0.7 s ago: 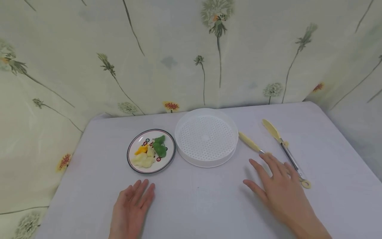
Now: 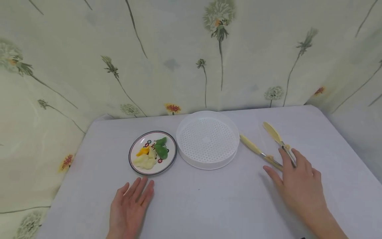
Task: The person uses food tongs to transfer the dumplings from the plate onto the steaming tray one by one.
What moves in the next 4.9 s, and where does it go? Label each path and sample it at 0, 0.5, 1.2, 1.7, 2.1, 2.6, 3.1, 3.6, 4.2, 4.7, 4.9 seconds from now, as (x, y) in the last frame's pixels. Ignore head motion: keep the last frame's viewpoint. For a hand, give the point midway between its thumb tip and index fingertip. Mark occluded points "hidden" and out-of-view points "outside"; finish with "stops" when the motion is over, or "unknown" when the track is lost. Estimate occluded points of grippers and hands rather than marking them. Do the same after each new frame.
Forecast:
yellow-tipped metal tongs: (279, 154) (277, 153) (276, 152) (277, 150) (278, 147) (269, 144) (250, 149) (232, 153) (207, 163) (194, 170) (190, 170)
right hand: (277, 157) (282, 156) (284, 156) (285, 156) (287, 154) (279, 151) (260, 154) (244, 160) (220, 170) (207, 174) (204, 174)

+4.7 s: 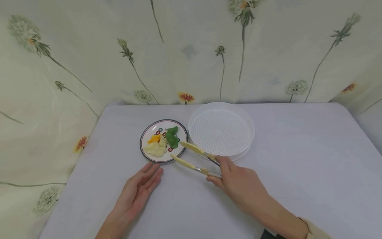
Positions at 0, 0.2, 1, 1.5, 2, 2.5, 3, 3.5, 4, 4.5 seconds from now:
yellow-tipped metal tongs: (207, 164) (203, 164) (187, 161) (182, 159) (185, 158) (199, 145) (217, 136) stops
cream-white dumpling: (159, 151) (159, 151) (159, 151) (159, 152) (161, 151) (172, 133) (195, 121) (199, 124) stops
right hand: (219, 169) (216, 169) (199, 162) (198, 162) (199, 162) (212, 150) (229, 142) (232, 145) stops

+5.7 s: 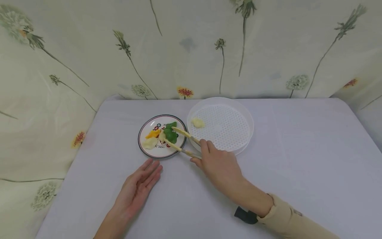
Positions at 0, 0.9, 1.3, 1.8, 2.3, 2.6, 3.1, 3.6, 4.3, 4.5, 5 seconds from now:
yellow-tipped metal tongs: (191, 146) (190, 145) (196, 140) (214, 137) (216, 143) (217, 143) (215, 140) (192, 150) (181, 144) stops
green dumpling: (171, 136) (171, 136) (175, 126) (194, 123) (197, 131) stops
right hand: (205, 154) (204, 153) (211, 147) (227, 148) (230, 151) (230, 151) (228, 149) (208, 157) (195, 149) stops

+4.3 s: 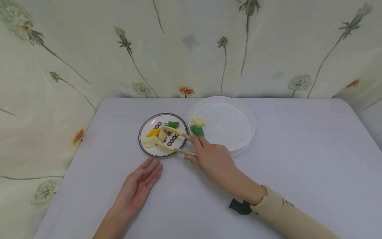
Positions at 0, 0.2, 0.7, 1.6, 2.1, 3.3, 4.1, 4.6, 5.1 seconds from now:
yellow-tipped metal tongs: (182, 143) (181, 142) (181, 142) (186, 139) (214, 123) (222, 122) (206, 127) (190, 132) (186, 134)
cream-white dumpling: (162, 135) (162, 135) (163, 134) (165, 131) (193, 111) (202, 113) stops
right hand: (196, 149) (196, 148) (196, 148) (202, 147) (225, 132) (233, 130) (217, 134) (205, 139) (199, 138)

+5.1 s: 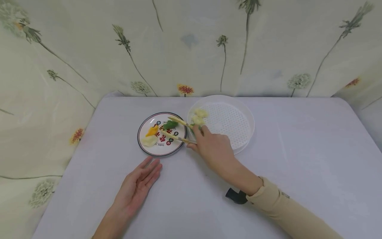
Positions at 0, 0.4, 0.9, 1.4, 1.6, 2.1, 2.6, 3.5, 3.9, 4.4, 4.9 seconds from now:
yellow-tipped metal tongs: (186, 133) (184, 133) (185, 133) (187, 130) (194, 128) (214, 125) (230, 128) (228, 130) (216, 132) (192, 145) (172, 147)
green dumpling: (171, 124) (169, 126) (169, 126) (170, 120) (177, 117) (196, 113) (213, 117) (212, 121) stops
right hand: (199, 137) (198, 139) (198, 139) (201, 137) (208, 135) (228, 136) (244, 139) (242, 140) (231, 142) (206, 150) (187, 150)

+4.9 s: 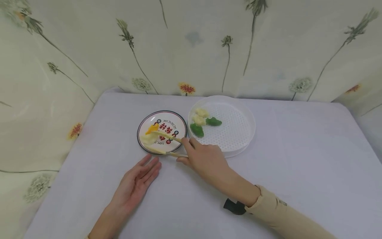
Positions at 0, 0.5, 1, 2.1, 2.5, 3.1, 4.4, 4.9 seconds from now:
yellow-tipped metal tongs: (173, 146) (171, 144) (171, 145) (189, 139) (211, 137) (231, 142) (210, 137) (189, 138)
cream-white dumpling: (149, 139) (149, 139) (149, 138) (164, 128) (185, 123) (209, 129) stops
right hand: (187, 150) (185, 147) (184, 148) (203, 144) (224, 145) (245, 151) (221, 143) (203, 142)

